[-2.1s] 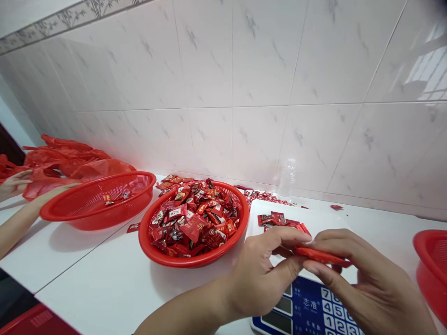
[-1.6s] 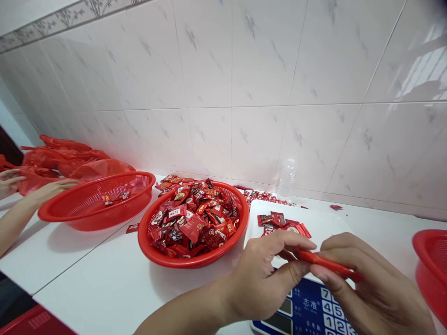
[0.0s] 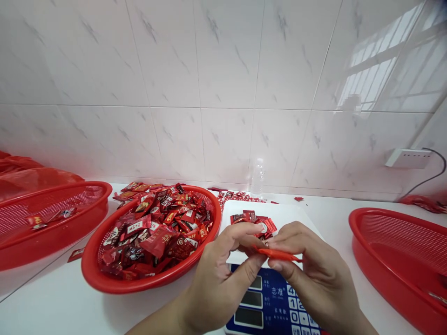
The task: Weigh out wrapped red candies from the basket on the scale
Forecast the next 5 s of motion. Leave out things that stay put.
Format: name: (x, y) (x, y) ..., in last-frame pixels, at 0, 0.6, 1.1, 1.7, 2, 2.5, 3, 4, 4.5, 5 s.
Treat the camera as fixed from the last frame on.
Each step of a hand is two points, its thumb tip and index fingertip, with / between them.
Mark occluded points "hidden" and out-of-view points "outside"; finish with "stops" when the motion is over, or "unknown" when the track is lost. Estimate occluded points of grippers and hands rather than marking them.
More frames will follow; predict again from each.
small orange-red wrapped candy: (278, 254) (270, 244) (266, 250) (267, 258) (268, 259) (267, 261) (269, 258) (273, 261) stops
left hand: (262, 259)/(264, 231) (261, 259)/(258, 230) (261, 261)/(266, 249) (265, 271)/(274, 259) (264, 272)/(273, 262) (265, 273)/(274, 265) (266, 268)/(273, 257) (265, 271)/(267, 258) (266, 271)/(270, 260) (265, 271)/(267, 255)
right hand: (272, 260)/(268, 255) (274, 253)/(268, 246) (277, 256)/(270, 249) (277, 261)/(271, 257) (279, 262)/(275, 265) (279, 264)/(273, 268) (276, 263)/(275, 259) (275, 266)/(273, 261) (278, 261)/(275, 263) (275, 260)/(268, 264)

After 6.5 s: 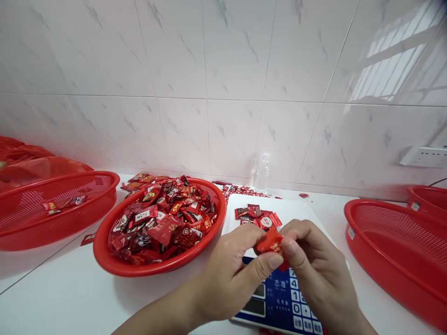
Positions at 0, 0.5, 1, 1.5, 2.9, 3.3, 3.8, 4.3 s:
small orange-red wrapped candy: (270, 243) (270, 243) (267, 242) (273, 243) (282, 246) (279, 246) (281, 250) (281, 250)
left hand: (280, 258)/(275, 263) (265, 248)/(265, 269) (264, 248)/(264, 268) (275, 256)/(269, 274) (265, 252)/(279, 242) (267, 253)/(277, 246) (264, 253)/(264, 246) (268, 253)/(265, 239)
right hand: (281, 243)/(282, 256) (275, 256)/(275, 273) (271, 260)/(273, 278) (274, 254)/(267, 268) (279, 253)/(277, 250) (274, 256)/(273, 242) (273, 256)/(275, 254) (269, 257)/(271, 250)

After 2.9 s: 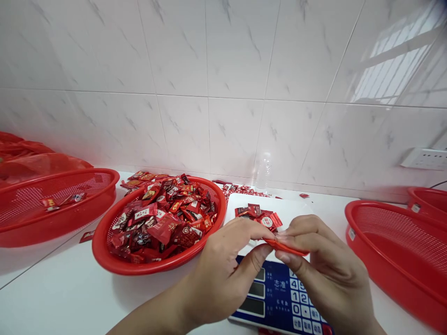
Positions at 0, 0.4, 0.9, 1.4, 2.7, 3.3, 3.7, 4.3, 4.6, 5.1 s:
small orange-red wrapped candy: (284, 247) (281, 246) (282, 251) (282, 251) (211, 194) (213, 197) (215, 199) (209, 199) (213, 202) (226, 202)
handful of red wrapped candies: (262, 216) (262, 216) (262, 216) (262, 216) (253, 220) (330, 212) hidden hidden hidden hidden
few red and white wrapped candies: hidden hidden hidden hidden (242, 221) (242, 221) (242, 221) (235, 222) (249, 220) (387, 230)
left hand: (267, 253)/(282, 243) (269, 253)/(279, 246) (265, 254)/(266, 247) (269, 254)/(267, 240) (208, 184)/(217, 186) (210, 189)/(220, 192) (213, 191)/(224, 197) (205, 192)/(219, 198) (210, 194)/(225, 201) (233, 205)/(241, 204)
right hand: (280, 253)/(279, 251) (276, 256)/(275, 242) (274, 257)/(277, 255) (271, 257)/(273, 250) (253, 231)/(252, 208) (322, 207)/(314, 198) unknown

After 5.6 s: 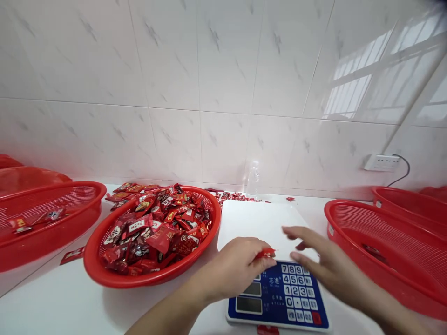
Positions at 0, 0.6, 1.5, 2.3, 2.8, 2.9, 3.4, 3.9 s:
small orange-red wrapped candy: (266, 254) (257, 238) stops
left hand: (274, 258)/(274, 267) (242, 236)/(244, 229) (203, 236)/(210, 231) (238, 220)/(239, 213) (198, 246)/(211, 225) (198, 247)/(211, 227) (191, 221)/(192, 222) (203, 240)/(209, 229)
right hand: (296, 246)/(288, 229) (272, 249)/(268, 238) (289, 272)/(282, 265) (290, 269)/(281, 262) (288, 273)/(280, 267) (289, 271)/(280, 265) (288, 271)/(281, 264) (285, 271)/(278, 264)

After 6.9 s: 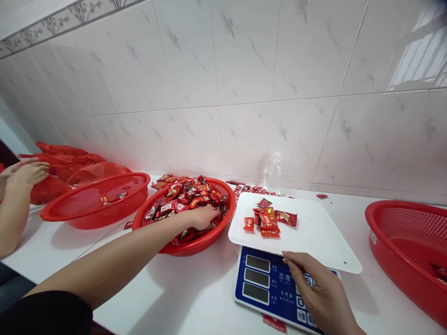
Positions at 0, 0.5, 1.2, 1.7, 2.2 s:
bunch of red candies with white labels: hidden (209, 200) (271, 264) (267, 289) (254, 276)
left hand: (214, 228)/(221, 222) (212, 193)/(207, 197) (255, 243)/(256, 254) (248, 270)/(268, 250) (257, 259)/(245, 231)
right hand: (291, 266)/(283, 257) (293, 264)/(286, 255) (280, 275)/(269, 270) (274, 291)/(261, 290) (267, 297)/(259, 296)

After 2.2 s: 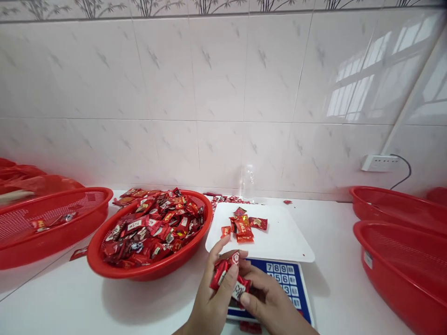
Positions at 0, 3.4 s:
bunch of red candies with white labels: (231, 280) (211, 275)
left hand: (233, 262)/(223, 239) (219, 254)/(217, 246)
right hand: (242, 297)/(236, 300) (322, 235)/(320, 224)

